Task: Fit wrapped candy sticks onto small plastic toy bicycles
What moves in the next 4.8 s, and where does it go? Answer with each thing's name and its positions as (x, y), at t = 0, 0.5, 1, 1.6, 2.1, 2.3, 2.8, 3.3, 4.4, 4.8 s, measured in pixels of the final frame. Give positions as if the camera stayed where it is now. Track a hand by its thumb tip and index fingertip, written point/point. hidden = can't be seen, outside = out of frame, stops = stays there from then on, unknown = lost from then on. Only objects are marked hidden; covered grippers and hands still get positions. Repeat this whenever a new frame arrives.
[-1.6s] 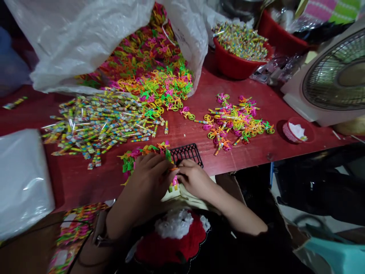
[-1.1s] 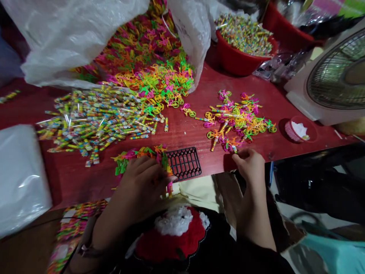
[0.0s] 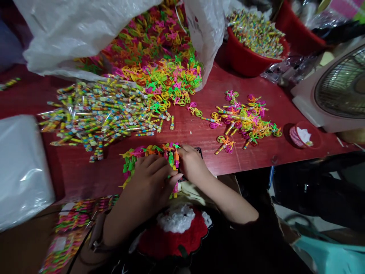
black plastic grid rack: (195, 154) (193, 164) (194, 158) (192, 157) (192, 158) (191, 158) (190, 157) (190, 166) (185, 172) (182, 174)
pink and orange toy bicycle: (175, 155) (178, 157) (183, 155) (179, 151) (178, 153) (175, 154) (173, 151) (175, 156) (180, 154) (174, 152)
yellow, orange and pink toy bicycle: (225, 143) (227, 146) (190, 179) (186, 180) (183, 178) (180, 181) (177, 181) (177, 191) hidden hidden
pink and yellow toy bicycle: (214, 119) (214, 119) (214, 119) (214, 119) (214, 119) (214, 119) (214, 119) (210, 117) (188, 152) (177, 155)
left hand: (178, 176)/(175, 180) (179, 172)/(174, 177) (178, 175)/(178, 174) (177, 175)/(187, 172) (181, 180)/(183, 176) (180, 178)/(181, 177) (180, 178)/(182, 177) (179, 178)/(181, 178) (175, 178)/(179, 178) (175, 177)/(177, 177)
right hand: (179, 158)/(173, 158) (226, 154)/(231, 161) (183, 179)/(183, 180) (182, 181)/(179, 183) (179, 184)/(175, 179) (180, 179)/(176, 179) (177, 178)/(175, 180) (205, 124)/(203, 121) (186, 156)/(185, 151) (178, 160)/(177, 157)

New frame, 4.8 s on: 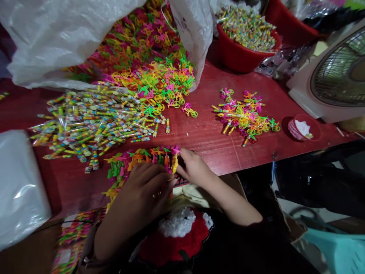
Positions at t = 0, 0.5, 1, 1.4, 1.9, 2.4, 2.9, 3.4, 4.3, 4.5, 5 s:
black plastic grid rack: (179, 178) (181, 181) (189, 163) (191, 162) (193, 159) (189, 157) (188, 156) (187, 150) (187, 157) (188, 157) (186, 153)
pink and yellow toy bicycle: (175, 158) (172, 159) (172, 151) (173, 148) (177, 148) (176, 147) (174, 145) stops
lime, pink and red toy bicycle: hidden hidden (239, 127) (245, 140) (245, 146) (201, 161) (208, 149) (198, 164) (205, 135) (205, 134) (202, 164)
left hand: (172, 183)/(174, 182) (171, 184)/(175, 177) (176, 172)/(179, 160) (178, 170)/(180, 157) (179, 166)/(180, 155) (175, 168)/(179, 162) (175, 167)/(179, 161) (178, 167)/(178, 164) (177, 169)/(175, 171) stops
right hand: (175, 164)/(175, 160) (174, 163)/(171, 161) (233, 131)/(233, 139) (251, 146)/(248, 152) (244, 153)/(244, 152) (198, 168)/(206, 156) (199, 160)/(202, 153) (183, 171)/(187, 168) (197, 143)/(196, 145) (204, 144)/(209, 139) (185, 166)/(189, 160)

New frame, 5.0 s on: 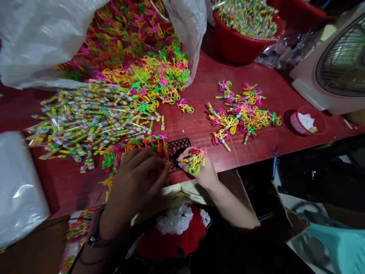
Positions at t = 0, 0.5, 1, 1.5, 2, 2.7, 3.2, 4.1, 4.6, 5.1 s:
black plastic grid rack: (179, 150) (180, 148) (180, 148) (181, 149) (185, 163) (178, 169) (178, 172) (188, 149) (190, 149) (191, 160)
pink and yellow toy bicycle: (164, 143) (164, 143) (164, 141) (164, 143) (168, 149) hidden hidden hidden hidden hidden
lime, pink and red toy bicycle: (196, 161) (184, 168) (178, 174) (173, 175) (173, 185) (171, 185) (170, 186) (176, 179) hidden hidden
magenta and yellow toy bicycle: (220, 139) (220, 139) (220, 139) (220, 139) (221, 142) (182, 151) (173, 152) (174, 143) (175, 142) (179, 148)
orange and yellow toy bicycle: hidden hidden hidden hidden hidden hidden hidden (188, 168) (179, 177) (182, 178)
left hand: (170, 166)/(167, 166) (168, 167)/(168, 162) (174, 169)/(178, 160) (173, 165)/(170, 168) (170, 177)/(173, 176) (171, 176)/(172, 177) (170, 176)/(172, 177) (176, 167)/(179, 162) (181, 171)/(183, 162) (177, 174)/(182, 167)
right hand: (178, 163)/(183, 157) (173, 170)/(172, 165) (180, 175)/(172, 172) (175, 171)/(171, 171) (217, 150)/(222, 148) (180, 155)/(176, 153) (179, 158)/(172, 153) (179, 171)/(179, 170) (179, 169)/(176, 172) (247, 139)/(252, 140)

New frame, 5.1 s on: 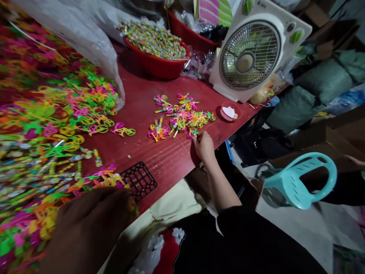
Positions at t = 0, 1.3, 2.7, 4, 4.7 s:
black plastic grid rack: (139, 180) (130, 193) (140, 177) (136, 168) (142, 175)
magenta and yellow toy bicycle: (113, 177) (95, 177) hidden hidden hidden
orange and yellow toy bicycle: (132, 205) (126, 210) (131, 203) hidden hidden
green and pink toy bicycle: (193, 134) (134, 171) (122, 167) stops
orange and magenta toy bicycle: hidden (177, 130) (167, 154) (131, 196) (135, 197)
left hand: (123, 204)/(129, 194) (123, 198)/(125, 196) (127, 194)/(126, 189) (131, 191)/(135, 186) (134, 191)/(135, 186)
right hand: (193, 138)/(197, 137) (139, 175)/(127, 176) (180, 150)/(173, 149) (146, 179)/(141, 182) (185, 144)/(185, 144)

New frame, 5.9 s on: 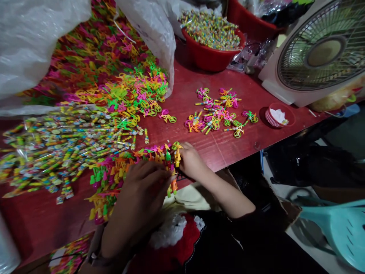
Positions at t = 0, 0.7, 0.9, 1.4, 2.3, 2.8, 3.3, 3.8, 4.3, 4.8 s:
black plastic grid rack: (179, 174) (181, 169) (183, 168) (185, 164) (183, 165) (181, 154) (181, 155) (183, 169) (184, 175) (184, 177)
yellow toy bicycle: (177, 153) (174, 156) (175, 155) (177, 153) (173, 148) (172, 146) (172, 147) (174, 153) (175, 157) (174, 155)
green and yellow toy bicycle: (237, 129) (237, 129) (240, 127) (237, 133) (191, 156) (182, 172) (179, 178) (178, 189) (178, 189) (177, 195)
lime and pink toy bicycle: hidden hidden hidden hidden (232, 119) (232, 119) (232, 119) (238, 131) (190, 154) (179, 160)
left hand: (170, 177)/(172, 178) (170, 180)/(174, 174) (171, 179)/(175, 173) (175, 173)/(178, 163) (174, 171)/(181, 158) (177, 171)/(182, 159) (177, 169)/(181, 166) (176, 178)/(182, 175) (174, 177)/(177, 169) (178, 177)/(179, 167)
right hand: (179, 158)/(172, 159) (199, 144)/(194, 140) (237, 127)/(238, 124) (230, 139)/(234, 144) (191, 164)/(187, 160) (184, 173)/(179, 177) (189, 164)/(183, 165) (235, 138)/(237, 140) (182, 160)/(178, 159) (181, 165)/(176, 164)

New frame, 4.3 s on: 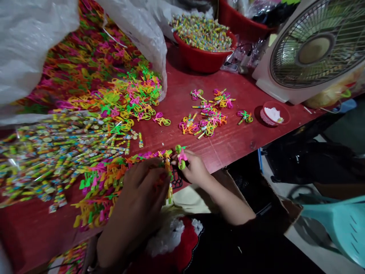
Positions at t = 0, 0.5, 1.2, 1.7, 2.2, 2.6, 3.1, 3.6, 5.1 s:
black plastic grid rack: (176, 177) (176, 180) (176, 184) (177, 172) (173, 164) (171, 157) (169, 155) (167, 153) (169, 173)
yellow toy bicycle: (167, 160) (165, 158) (165, 163) (166, 159) (161, 151) hidden hidden hidden hidden
green and yellow toy bicycle: (169, 193) (167, 198) (167, 198) (170, 194) (169, 183) hidden hidden hidden hidden
lime and pink toy bicycle: (181, 156) (169, 163) (170, 163) (172, 160) (166, 153) (164, 151) (160, 150) (156, 147) (156, 152)
green, orange and purple toy bicycle: (245, 117) (245, 117) (245, 117) (246, 116) (239, 136) (182, 170) (176, 174) (174, 174) hidden
magenta and orange toy bicycle: hidden hidden hidden hidden (187, 125) (187, 125) (187, 125) (187, 125) (173, 152)
left hand: (166, 180)/(169, 172) (170, 180)/(170, 169) (168, 181)/(171, 180) (166, 180)/(170, 177) (166, 170)/(167, 166) (168, 172)/(168, 163) (174, 168)/(174, 167) (171, 169)/(172, 168) (165, 176)/(167, 174)
right hand: (176, 163)/(172, 162) (175, 167)/(170, 167) (174, 161)/(169, 163) (239, 123)/(236, 122) (237, 140)/(240, 145) (173, 178)/(172, 175) (176, 175)/(171, 176) (173, 171)/(171, 174) (169, 158)/(166, 157)

